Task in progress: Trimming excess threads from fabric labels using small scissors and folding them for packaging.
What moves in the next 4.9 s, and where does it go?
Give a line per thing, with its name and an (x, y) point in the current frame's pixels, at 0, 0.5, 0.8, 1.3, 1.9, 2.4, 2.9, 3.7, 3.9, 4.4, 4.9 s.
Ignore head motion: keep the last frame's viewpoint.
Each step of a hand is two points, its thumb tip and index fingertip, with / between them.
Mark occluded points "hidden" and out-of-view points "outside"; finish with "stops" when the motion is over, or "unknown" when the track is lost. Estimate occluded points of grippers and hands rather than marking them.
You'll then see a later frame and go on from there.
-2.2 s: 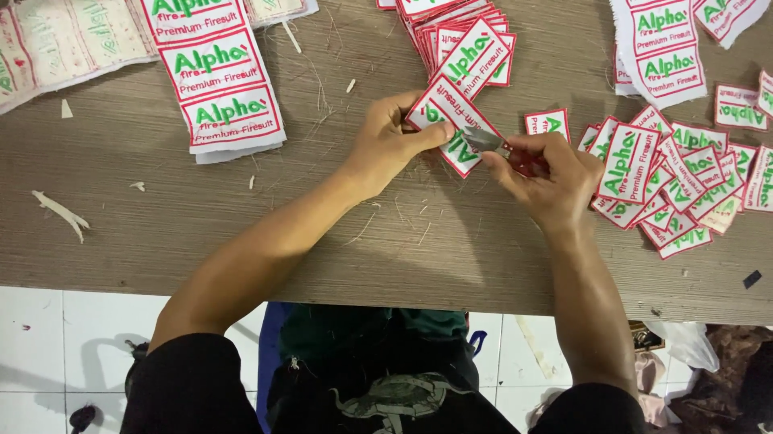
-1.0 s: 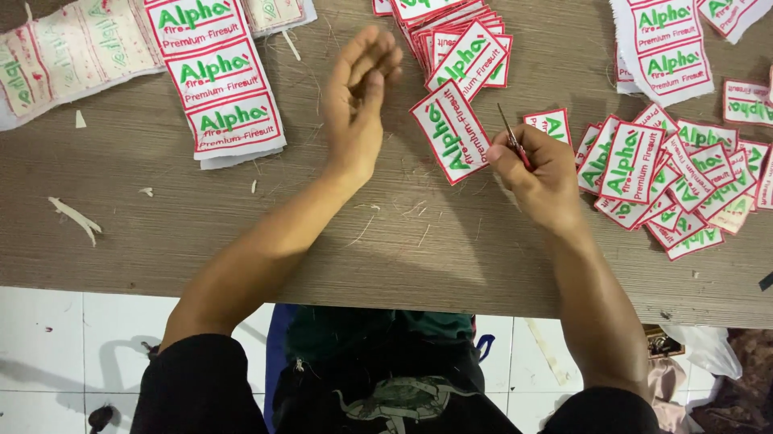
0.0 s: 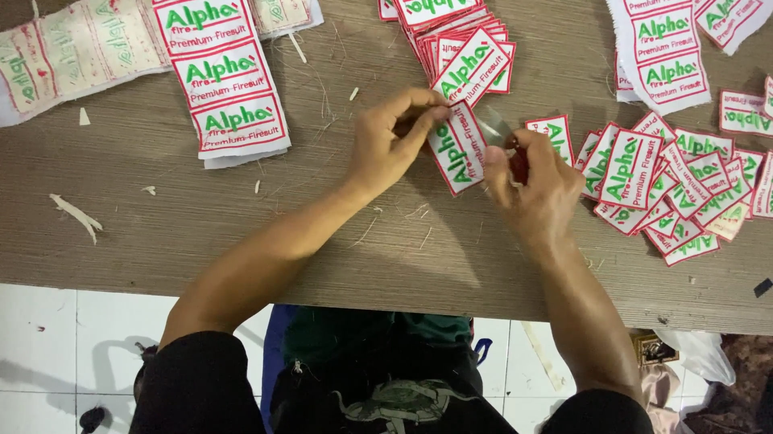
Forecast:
red-bordered Alpha fabric label: (459, 148) (465, 161) (464, 162) (480, 168) (476, 162) (482, 141) (489, 138) (494, 148) (496, 149) (476, 145) (479, 150)
red-handled thread snips: (507, 145) (500, 145) (495, 144) (524, 148) (512, 156) (497, 166) (499, 156) (537, 141) (535, 146) (504, 149) (501, 150)
left hand: (439, 113)/(444, 105) (450, 126)/(462, 122) (456, 130)/(465, 123) (451, 132)/(455, 111) (448, 126)/(455, 128) (444, 113)/(454, 121) (450, 124)/(452, 128) (433, 105)/(443, 107) (441, 97)/(441, 102) (458, 133)/(459, 112) (467, 141)/(464, 122)
right hand: (496, 143)/(511, 143) (486, 144)/(501, 146) (480, 141)/(501, 138) (502, 142)/(499, 152) (497, 147)/(501, 146) (475, 167)/(508, 155) (485, 145)/(500, 157) (517, 130)/(515, 151) (515, 130)/(509, 151) (492, 145)/(509, 158) (486, 146)/(508, 159)

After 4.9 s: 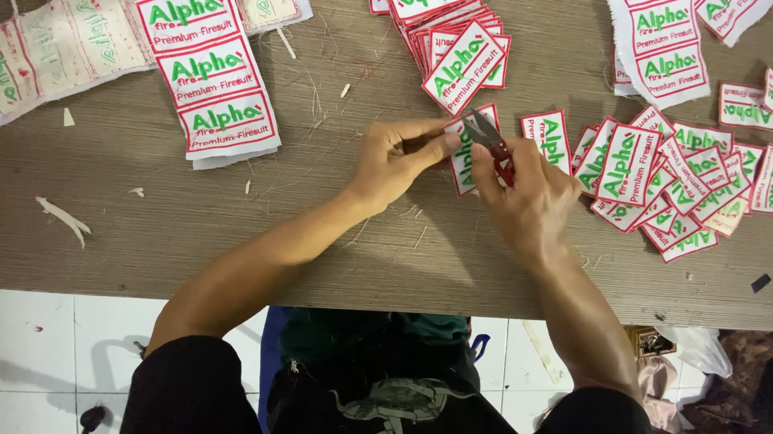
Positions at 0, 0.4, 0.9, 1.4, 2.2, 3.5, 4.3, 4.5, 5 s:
red-bordered Alpha fabric label: (473, 148) (471, 151) (468, 144) (473, 147) (469, 144) (468, 157) (465, 152) (467, 170) (468, 164)
red-handled thread snips: (496, 148) (495, 152) (504, 145) (505, 148) (496, 151) (509, 150) (515, 162) stops
right hand: (481, 145)/(503, 158) (481, 144)/(497, 161) (491, 141)/(508, 158) (489, 141)/(510, 159) (481, 144)/(502, 157) (497, 144)/(516, 163) (501, 154)/(528, 168) (492, 150)/(516, 166) (494, 154)/(519, 169)

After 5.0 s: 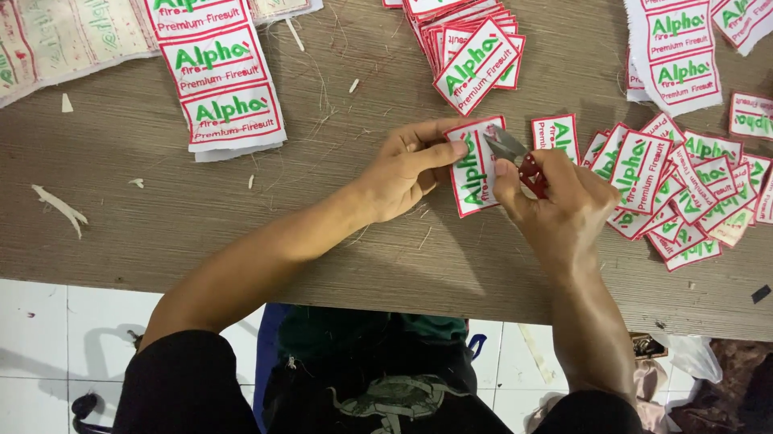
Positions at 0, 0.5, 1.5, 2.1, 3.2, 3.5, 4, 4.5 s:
red-bordered Alpha fabric label: (478, 166) (485, 166) (484, 160) (485, 160) (461, 142) (464, 164) (455, 159) (462, 131)
red-handled thread snips: (522, 163) (536, 164) (510, 164) (508, 164) (537, 139) (517, 129) (523, 139) (530, 135)
left hand: (466, 149)/(478, 125) (474, 147)/(480, 119) (474, 149)/(472, 131) (472, 149)/(470, 132) (473, 148)/(468, 131) (468, 163)/(466, 158) (464, 152)/(461, 161) (468, 137)/(469, 123)
right hand: (505, 157)/(529, 173) (522, 152)/(534, 176) (499, 158)/(520, 176) (492, 158)/(511, 178) (518, 123)/(490, 141) (462, 128)/(477, 116) (488, 130)/(488, 141) (531, 137)/(518, 130)

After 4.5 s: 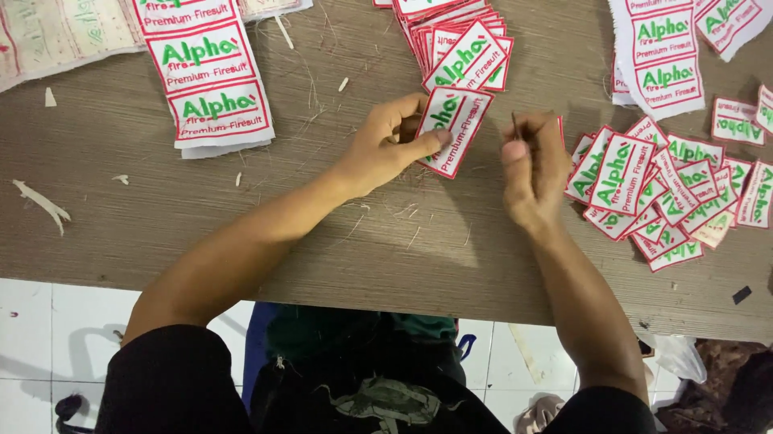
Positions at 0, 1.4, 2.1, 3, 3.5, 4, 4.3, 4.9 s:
red-bordered Alpha fabric label: (451, 130) (451, 124) (449, 131) (450, 132) (451, 131) (454, 144) (476, 124) (481, 114)
red-handled thread snips: (518, 135) (506, 146) (496, 150) (505, 154) (504, 155) (509, 144) (541, 130) (551, 126)
left hand: (457, 136)/(458, 122) (452, 138)/(454, 131) (456, 143)/(457, 137) (454, 146)/(449, 157) (451, 143)/(449, 153) (453, 160)/(450, 165) (398, 76)/(429, 72) (457, 130)/(456, 109)
right hand: (518, 137)/(507, 129) (484, 142)/(517, 134) (476, 147)/(509, 139) (484, 154)/(509, 144) (486, 153)/(508, 150) (480, 140)/(481, 148) (505, 129)/(528, 158) (526, 119)/(526, 118)

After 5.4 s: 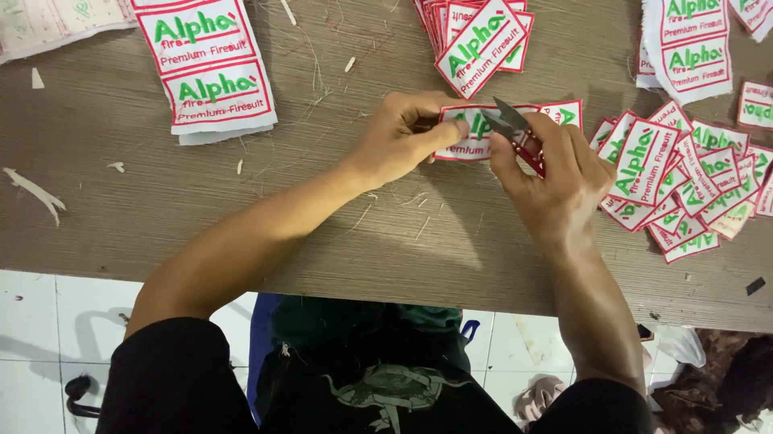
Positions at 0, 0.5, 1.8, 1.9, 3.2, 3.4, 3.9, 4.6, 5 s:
red-bordered Alpha fabric label: (486, 133) (486, 135) (471, 150) (470, 151) (488, 148) (490, 122) (499, 121) (499, 105) (503, 110)
red-handled thread snips: (519, 133) (522, 140) (526, 144) (523, 142) (542, 151) (535, 138) (509, 137) (511, 138) (566, 131)
left hand: (463, 131)/(475, 109) (466, 129)/(474, 114) (467, 135)/(457, 152) (465, 135)/(464, 151) (473, 138)/(477, 140) (467, 116)/(476, 102) (470, 123)/(466, 83) (472, 123)/(466, 92) (464, 112)/(474, 87)
right hand: (496, 126)/(524, 120) (502, 139)/(526, 139) (501, 147)/(526, 127) (501, 139)/(526, 128) (520, 141)/(532, 141) (511, 139)/(543, 135) (488, 137)/(526, 134) (492, 136)/(520, 134) (514, 118)/(574, 90)

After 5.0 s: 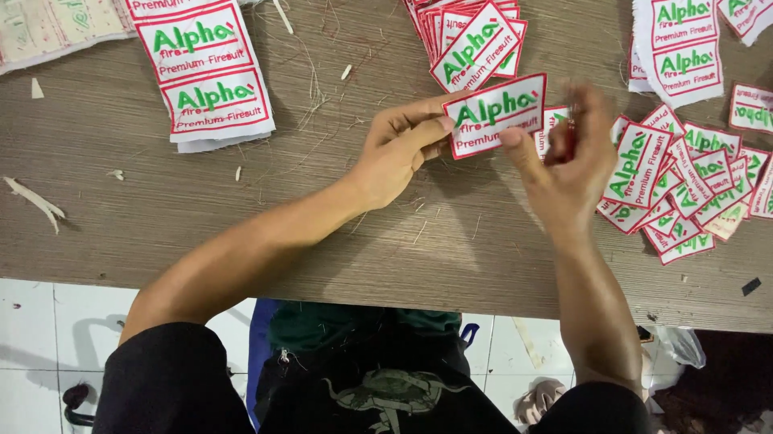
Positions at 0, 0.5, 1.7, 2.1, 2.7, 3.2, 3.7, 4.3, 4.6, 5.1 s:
red-bordered Alpha fabric label: (496, 116) (507, 112) (506, 117) (507, 118) (483, 115) (497, 106) (501, 118) (500, 139) (500, 146) (491, 144)
red-handled thread snips: (559, 135) (564, 121) (504, 145) (501, 145) (492, 133) (492, 143) (498, 142) (504, 157) (496, 168) (519, 159)
left hand: (458, 118)/(468, 93) (463, 131)/(466, 111) (463, 127)/(465, 115) (461, 132)/(465, 121) (458, 131)/(460, 126) (448, 116)/(456, 100) (457, 128)/(466, 114) (467, 142)/(477, 132) (476, 148)/(488, 139) (460, 135)/(472, 120)
right hand: (508, 123)/(566, 95) (524, 112)/(535, 143) (484, 142)/(512, 146) (483, 141)/(509, 147) (485, 134)/(489, 154) (477, 139)/(494, 150) (478, 140)/(504, 150) (477, 139)/(503, 124) (512, 137)/(491, 141) (507, 133)/(507, 130)

